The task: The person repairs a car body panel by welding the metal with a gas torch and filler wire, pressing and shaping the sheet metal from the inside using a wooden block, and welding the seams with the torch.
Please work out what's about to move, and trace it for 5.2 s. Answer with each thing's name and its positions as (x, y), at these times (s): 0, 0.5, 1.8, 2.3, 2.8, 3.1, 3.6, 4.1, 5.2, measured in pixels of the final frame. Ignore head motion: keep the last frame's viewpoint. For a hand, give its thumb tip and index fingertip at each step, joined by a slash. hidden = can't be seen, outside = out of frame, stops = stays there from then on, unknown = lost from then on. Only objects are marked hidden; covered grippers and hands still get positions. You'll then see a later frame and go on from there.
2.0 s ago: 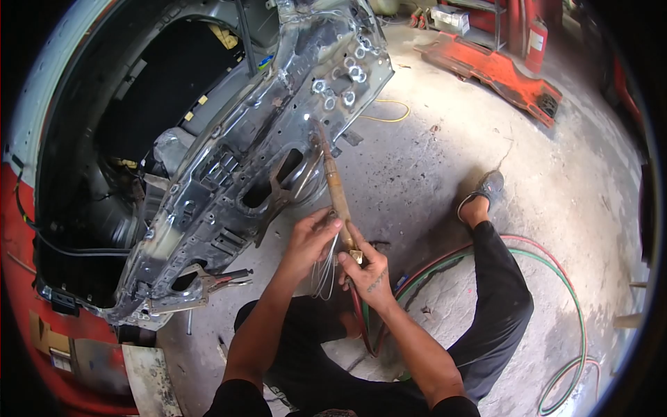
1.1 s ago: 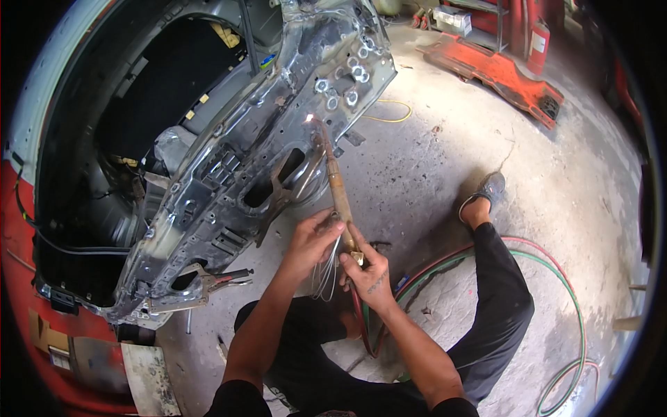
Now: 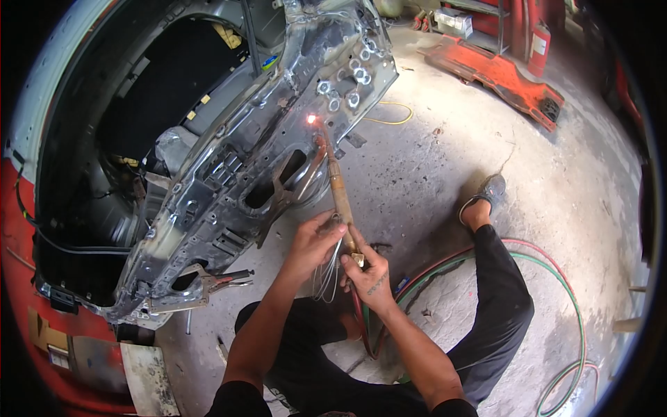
left hand: (345, 226)/(343, 212) (346, 226)/(342, 211) (345, 231)/(343, 214) (347, 233)/(347, 226) stops

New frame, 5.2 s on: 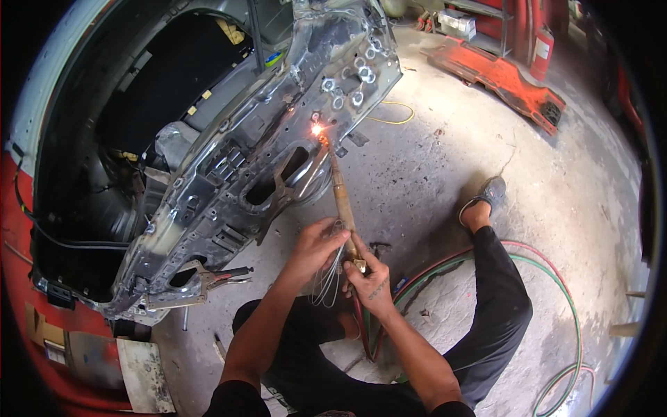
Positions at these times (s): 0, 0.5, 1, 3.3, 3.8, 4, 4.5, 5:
brass gas welding torch: (343, 202) (343, 202) (343, 202) hidden (343, 201) (343, 201) (344, 201) (424, 205)
coiled filler wire: (326, 279) (326, 279) hidden (326, 279) (326, 279) (326, 279) (327, 278) (349, 286)
red and green gas hoses: (432, 270) (432, 270) (432, 270) (432, 270) (432, 270) (432, 270) (432, 270) (460, 262)

